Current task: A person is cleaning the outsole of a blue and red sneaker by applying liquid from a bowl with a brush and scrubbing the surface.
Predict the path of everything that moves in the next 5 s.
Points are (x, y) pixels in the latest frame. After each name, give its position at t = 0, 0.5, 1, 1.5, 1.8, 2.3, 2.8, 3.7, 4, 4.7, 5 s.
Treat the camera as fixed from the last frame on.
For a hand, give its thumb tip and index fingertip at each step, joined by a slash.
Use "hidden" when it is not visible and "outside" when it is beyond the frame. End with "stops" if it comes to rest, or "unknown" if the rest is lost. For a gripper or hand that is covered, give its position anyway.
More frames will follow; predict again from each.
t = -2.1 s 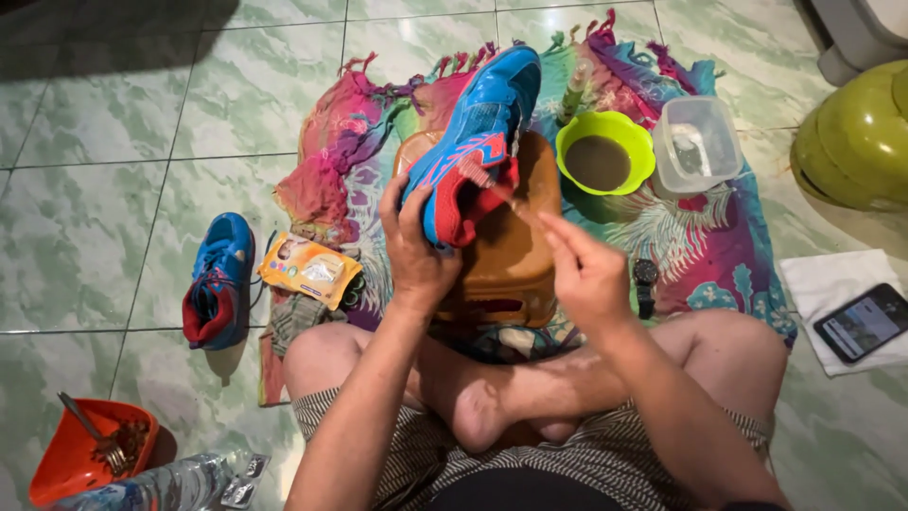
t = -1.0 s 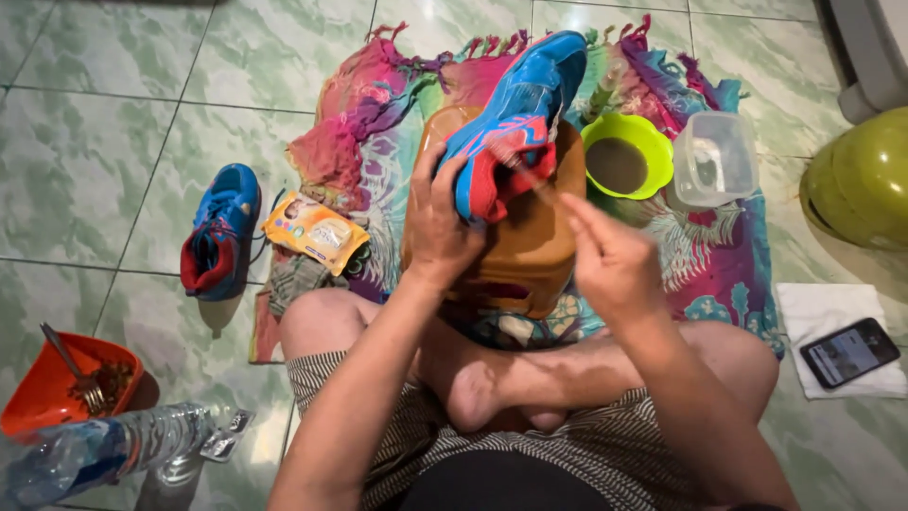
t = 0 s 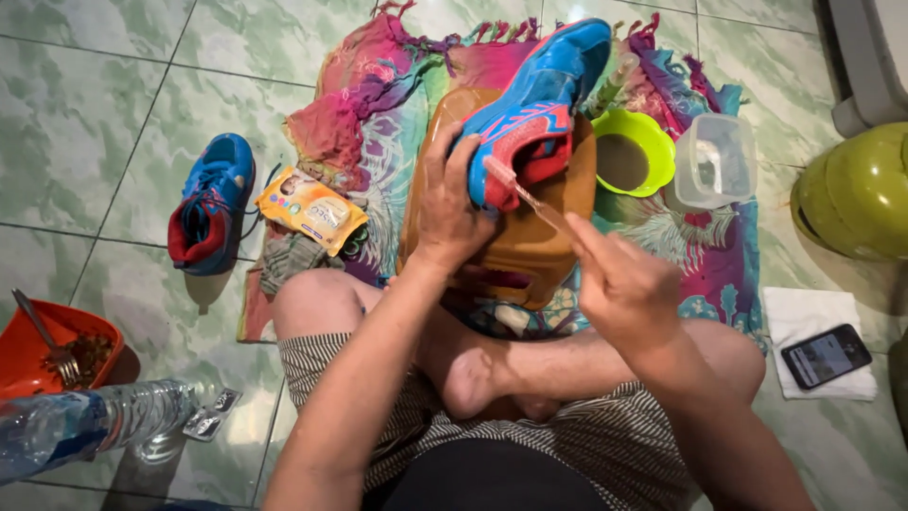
blue and red sneaker without laces: (536, 111) (532, 109) (527, 105) (519, 102) (520, 100) (513, 109) (520, 106) (522, 109) (527, 111) (519, 112) (517, 112)
pink toothbrush: (536, 203) (545, 183) (536, 240) (514, 235) (500, 202) (545, 233) (492, 198) (501, 170) (514, 178) (557, 182) (543, 182)
left hand: (491, 186)/(478, 134) (488, 192)/(481, 132) (505, 179)/(469, 128) (494, 180)/(463, 127) (498, 176)/(461, 131) (501, 177)/(449, 132) (502, 182)/(453, 132) (498, 181)/(454, 136) (497, 182)/(456, 135) (500, 180)/(450, 136) (500, 178)/(446, 133)
right hand: (585, 243)/(569, 224) (596, 219)/(580, 203) (591, 269)/(576, 259) (558, 264)/(547, 249) (532, 228)/(523, 211) (579, 263)/(573, 249) (535, 221)/(523, 211) (537, 200)/(530, 182) (547, 209)/(537, 190) (588, 219)/(581, 201) (574, 220)/(564, 205)

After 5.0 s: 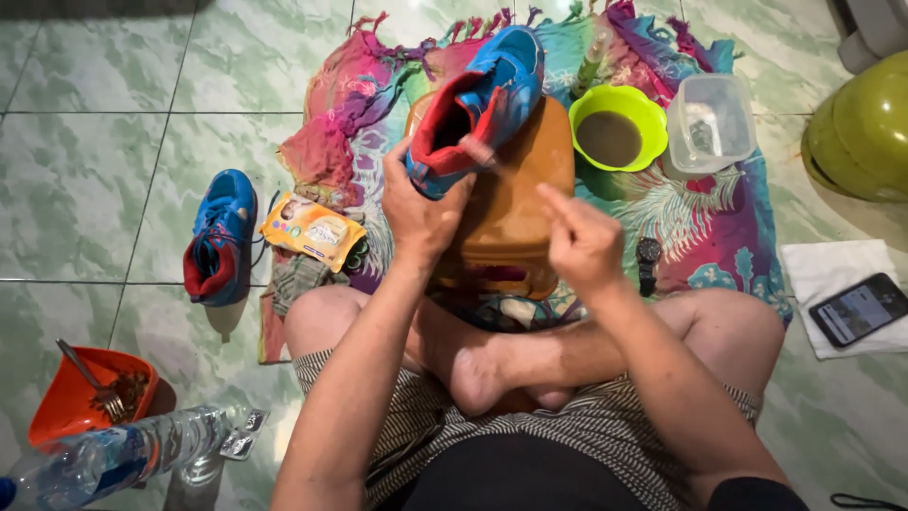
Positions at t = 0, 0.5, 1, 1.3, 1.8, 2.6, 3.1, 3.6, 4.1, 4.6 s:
blue and red sneaker without laces: (477, 109) (488, 107) (492, 110) (497, 111) (494, 113) (479, 109) (469, 112) (472, 108) (464, 106) (465, 105)
pink toothbrush: (511, 175) (509, 185) (527, 200) (521, 200) (521, 209) (594, 176) (723, 144) (726, 148) (750, 126) (491, 175)
left hand: (472, 176)/(412, 141) (474, 181)/(424, 141) (472, 180)/(431, 143) (473, 188)/(437, 146) (474, 182)/(433, 145) (473, 165)/(420, 153) (430, 154)/(397, 156) (411, 148)/(382, 139) (403, 139)/(380, 124) (384, 134)/(375, 121)
right hand: (548, 208)/(534, 194) (556, 221)/(538, 206) (572, 224)/(544, 207) (566, 228)/(549, 210) (569, 237)/(543, 221) (623, 222)/(622, 198) (710, 149)/(749, 135) (711, 142)/(740, 157) (751, 164)/(764, 141) (524, 215)/(513, 193)

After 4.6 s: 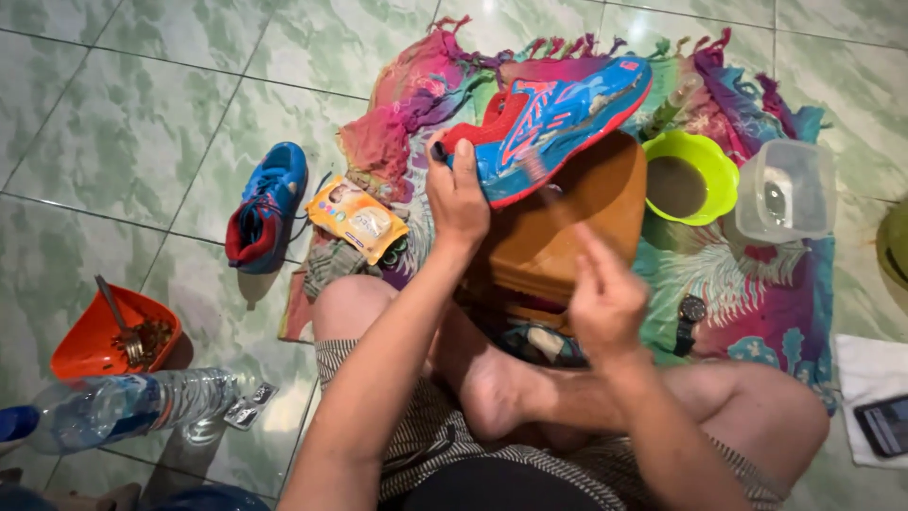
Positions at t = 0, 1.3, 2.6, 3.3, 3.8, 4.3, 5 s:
blue and red sneaker without laces: (546, 128) (557, 141) (555, 155) stops
pink toothbrush: (559, 204) (658, 139) (643, 179) (607, 158) (684, 154) (648, 198) (680, 196)
left hand: (458, 142)/(450, 126) (487, 159)/(467, 118) (470, 149)/(460, 141) (473, 151)/(462, 143) (474, 150)/(461, 141) (475, 146)/(461, 141) (470, 142)/(457, 137)
right hand: (584, 253)/(579, 228) (688, 180)/(677, 157) (679, 216)/(666, 197) (659, 190)/(645, 168) (720, 180)/(717, 164) (671, 245)/(665, 222) (691, 240)/(691, 218)

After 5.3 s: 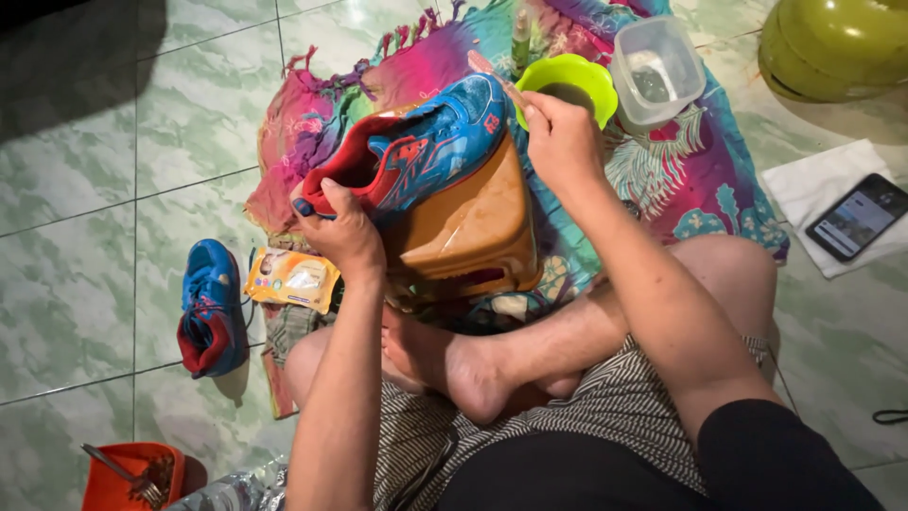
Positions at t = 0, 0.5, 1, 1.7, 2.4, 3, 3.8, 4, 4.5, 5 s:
blue and red sneaker without laces: (409, 149) (408, 153) (410, 154) (438, 173) (435, 177) (437, 186) (417, 140) (417, 145) (442, 167) (449, 161)
pink toothbrush: (506, 87) (530, 162) (518, 192) (537, 103) (470, 165) (491, 131) (594, 177) (599, 171) (577, 182) (575, 185)
left hand: (326, 185)/(320, 179) (328, 178)/(316, 180) (330, 179)/(317, 182) (417, 263)/(378, 234) (427, 269)/(390, 228) (435, 276)/(406, 241) (340, 184)/(386, 201) (339, 191)/(387, 209) (361, 222)/(329, 229) (454, 267)/(386, 199)
right hand: (533, 109)/(523, 95) (554, 198)/(546, 178) (537, 227)/(534, 207) (566, 137)/(554, 116) (513, 199)/(495, 178) (531, 166)/(516, 147) (611, 221)/(609, 201) (613, 215)/(613, 196) (596, 221)/(594, 203) (597, 224)/(592, 207)

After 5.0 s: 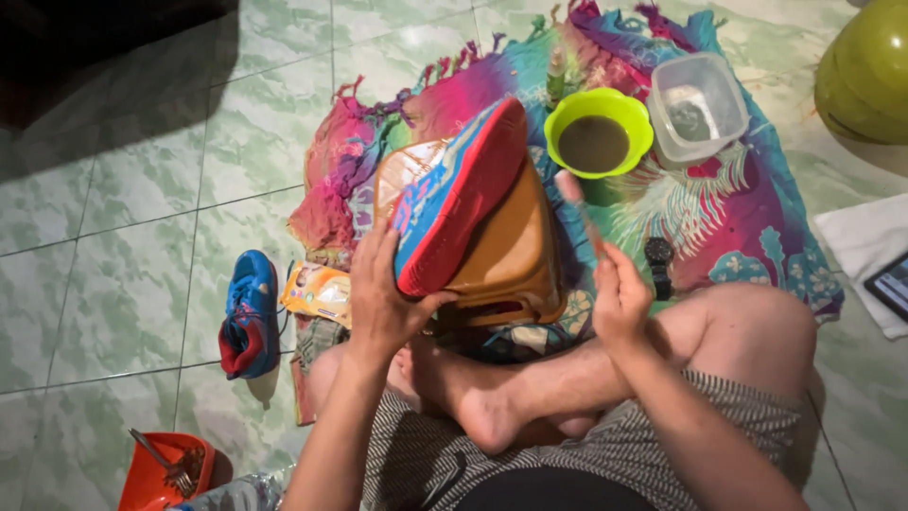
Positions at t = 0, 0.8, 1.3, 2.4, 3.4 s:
blue and red sneaker without laces: (457, 196) (440, 188) (440, 196) (430, 200) (438, 193)
pink toothbrush: (587, 221) (433, 225) (483, 168) (516, 92) (547, 118)
left hand: (457, 296)/(394, 229) (454, 267)/(388, 216) (451, 266)/(391, 225) (445, 263)/(381, 220) (449, 258)/(387, 217)
right hand: (607, 262)/(604, 245) (508, 239)/(464, 223) (520, 182)/(486, 167) (555, 114)/(540, 103) (576, 138)/(566, 130)

